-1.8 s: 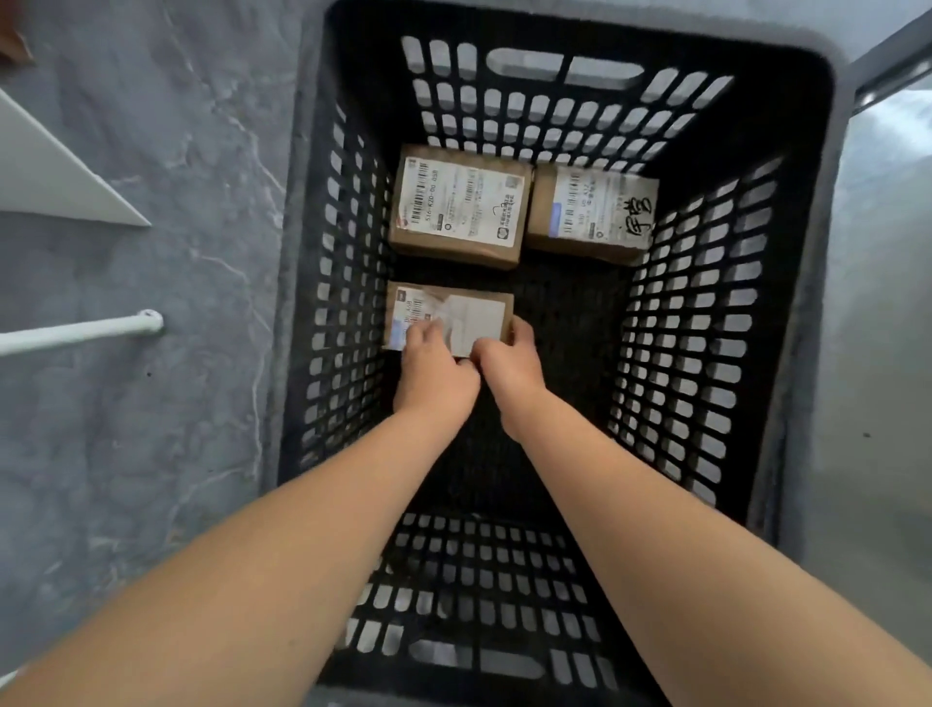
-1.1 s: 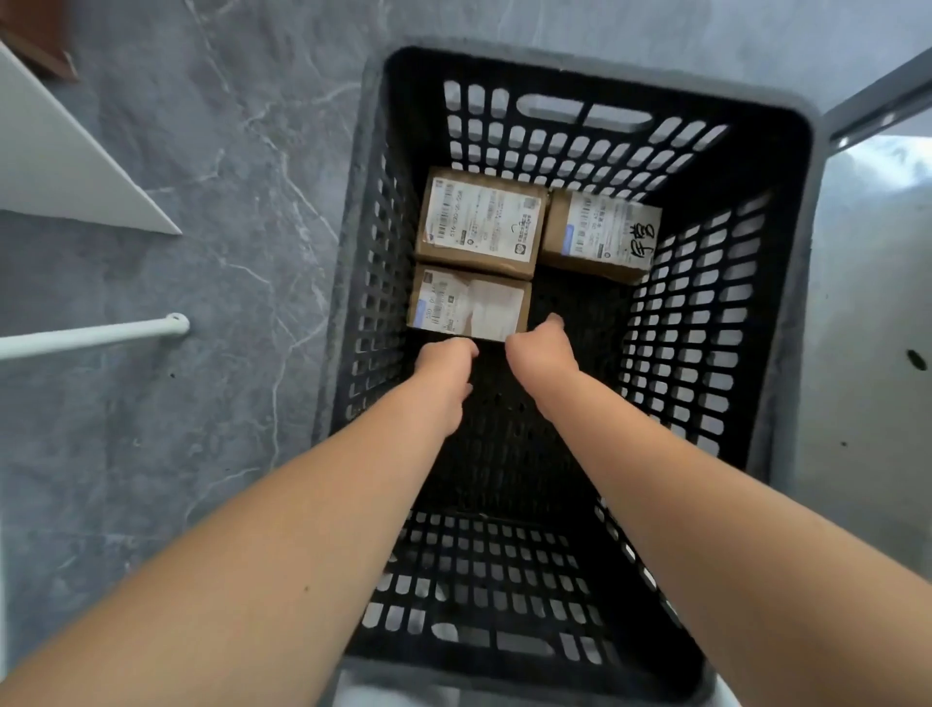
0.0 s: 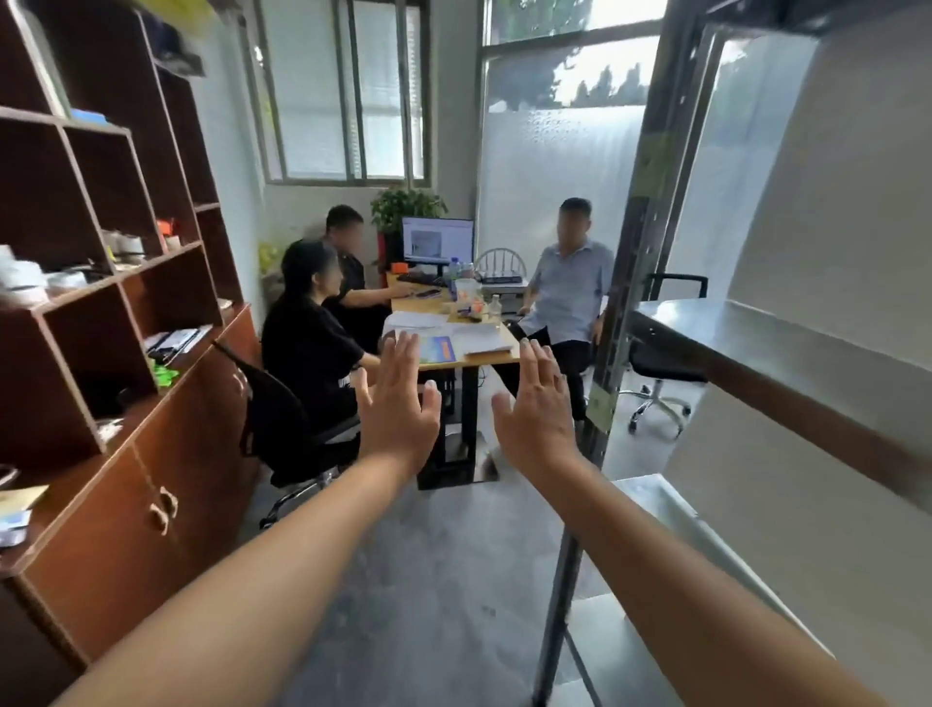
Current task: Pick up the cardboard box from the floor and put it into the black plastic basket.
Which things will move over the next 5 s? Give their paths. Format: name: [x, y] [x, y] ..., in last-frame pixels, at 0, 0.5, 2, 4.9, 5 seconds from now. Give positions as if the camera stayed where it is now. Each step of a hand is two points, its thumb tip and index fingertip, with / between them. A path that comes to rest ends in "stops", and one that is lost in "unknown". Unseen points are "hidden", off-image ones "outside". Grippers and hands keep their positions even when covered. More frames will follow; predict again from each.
left hand: [425, 383]/[412, 332] [706, 471]/[699, 370] unknown
right hand: [501, 383]/[527, 334] [776, 464]/[881, 381] unknown

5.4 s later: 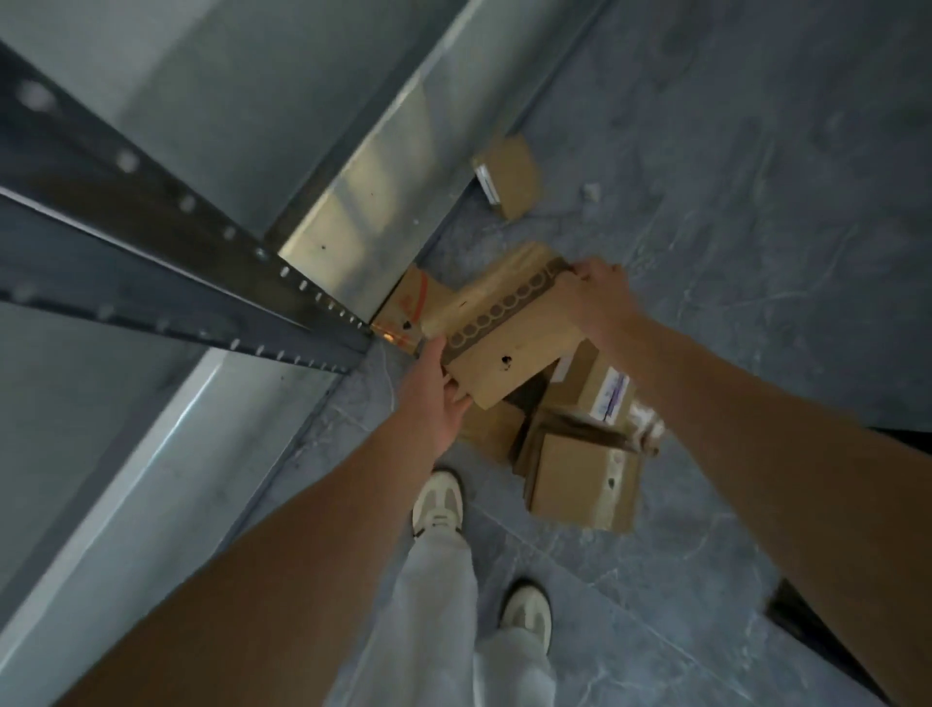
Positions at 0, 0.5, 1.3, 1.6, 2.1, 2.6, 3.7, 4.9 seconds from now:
patterned cardboard box with white label: [502, 324] hidden hidden hidden hidden hidden hidden outside

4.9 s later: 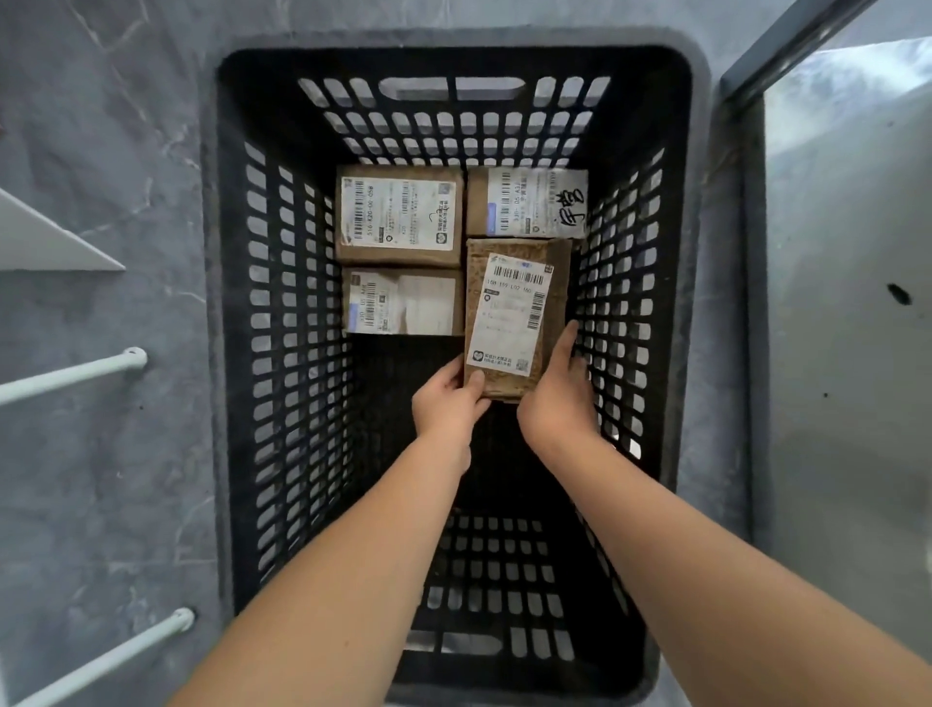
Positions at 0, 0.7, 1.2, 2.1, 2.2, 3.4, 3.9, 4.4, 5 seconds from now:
patterned cardboard box with white label: [515, 318] [522, 348] stops
left hand: [480, 380]/[471, 360] [458, 296]/[470, 253] unknown
right hand: [528, 390]/[579, 321] [565, 286]/[622, 123] unknown

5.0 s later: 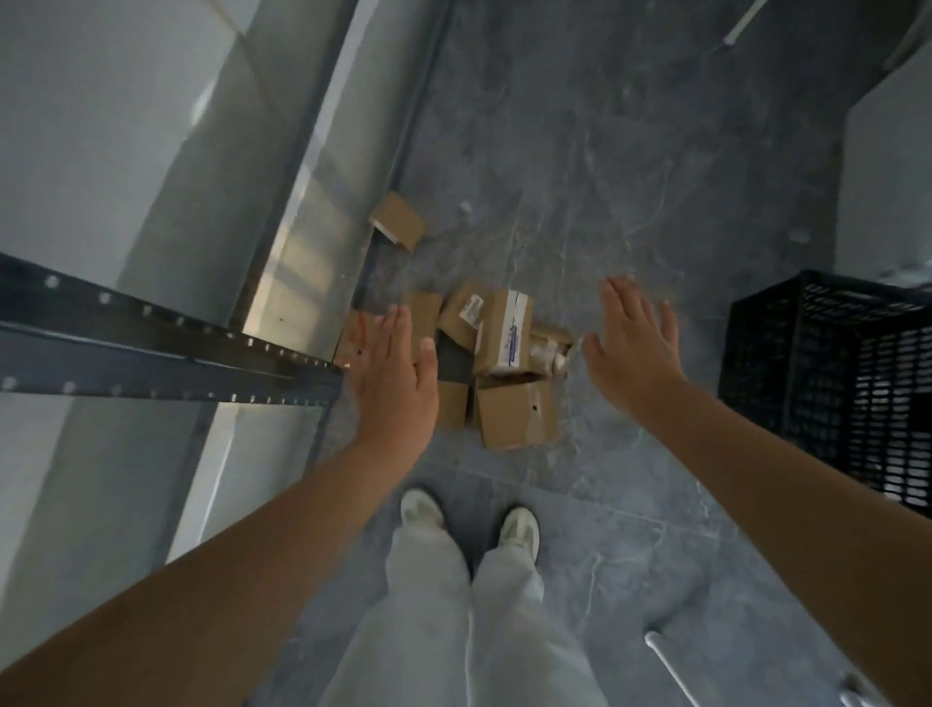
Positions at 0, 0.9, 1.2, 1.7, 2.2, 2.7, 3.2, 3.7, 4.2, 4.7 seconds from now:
cardboard box with white and purple tape: [504, 332] [500, 335] [494, 312] [419, 11] hidden hidden hidden hidden hidden hidden
left hand: [422, 336]/[403, 302] [483, 368]/[490, 375] [485, 345]/[490, 346] [341, 89]/[349, 93] unknown
right hand: [593, 328]/[610, 274] [504, 297]/[513, 299] [509, 268]/[521, 280] outside unknown

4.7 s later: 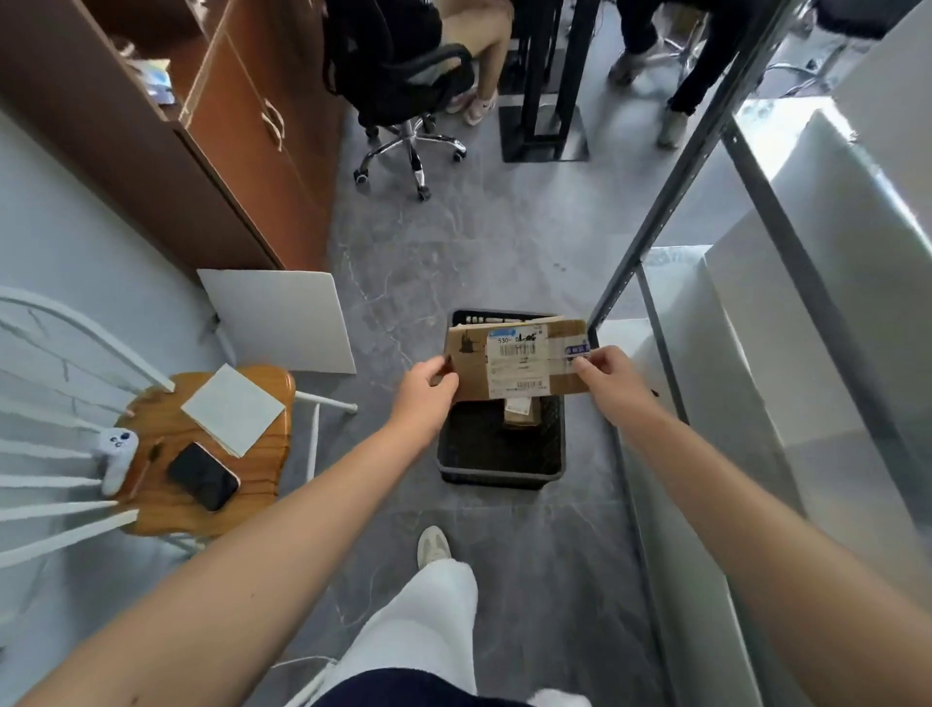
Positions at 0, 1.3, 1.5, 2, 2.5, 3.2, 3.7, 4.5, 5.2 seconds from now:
cardboard box with white and purple tape: [517, 360] [475, 420] [476, 421] [477, 414] [476, 418] [478, 407] [478, 404] hidden hidden
left hand: [453, 371]/[456, 354] [462, 433]/[445, 421] [462, 438]/[442, 423] [465, 424]/[456, 419] [467, 425]/[465, 430] [475, 416]/[479, 420] [478, 409]/[478, 417] outside outside
right hand: [576, 354]/[577, 361] [497, 434]/[501, 423] [498, 436]/[500, 422] [498, 416]/[501, 413] [500, 428]/[503, 428] [502, 414]/[501, 404] [500, 408]/[508, 397] outside outside

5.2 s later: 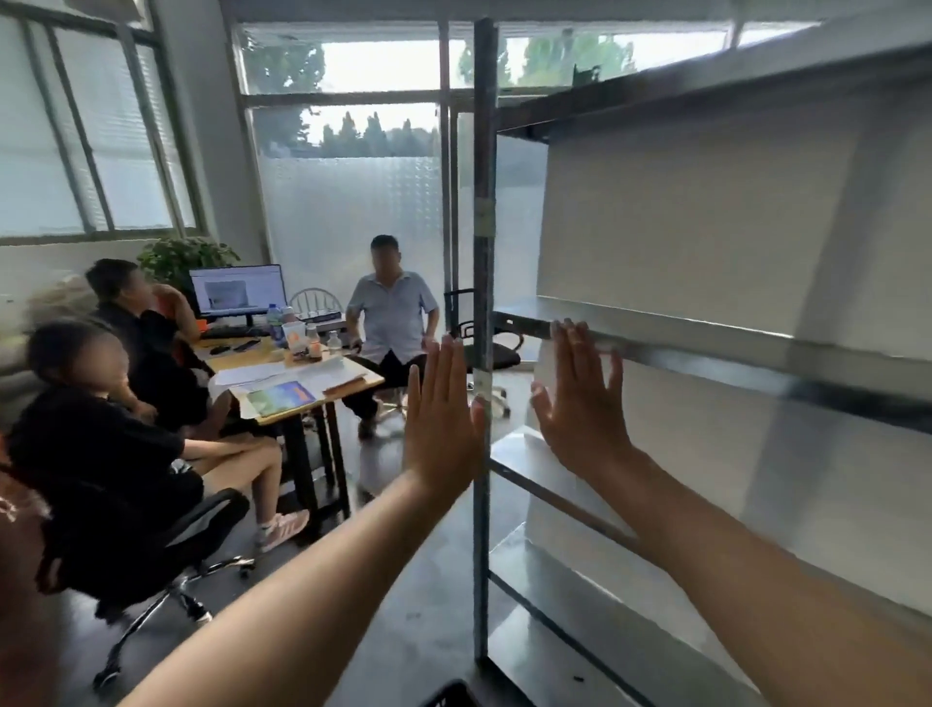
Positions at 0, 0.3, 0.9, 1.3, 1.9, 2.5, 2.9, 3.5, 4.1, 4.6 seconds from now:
left hand: [477, 395]/[452, 341] [732, 410]/[704, 336] unknown
right hand: [537, 384]/[561, 323] [799, 406]/[864, 331] unknown

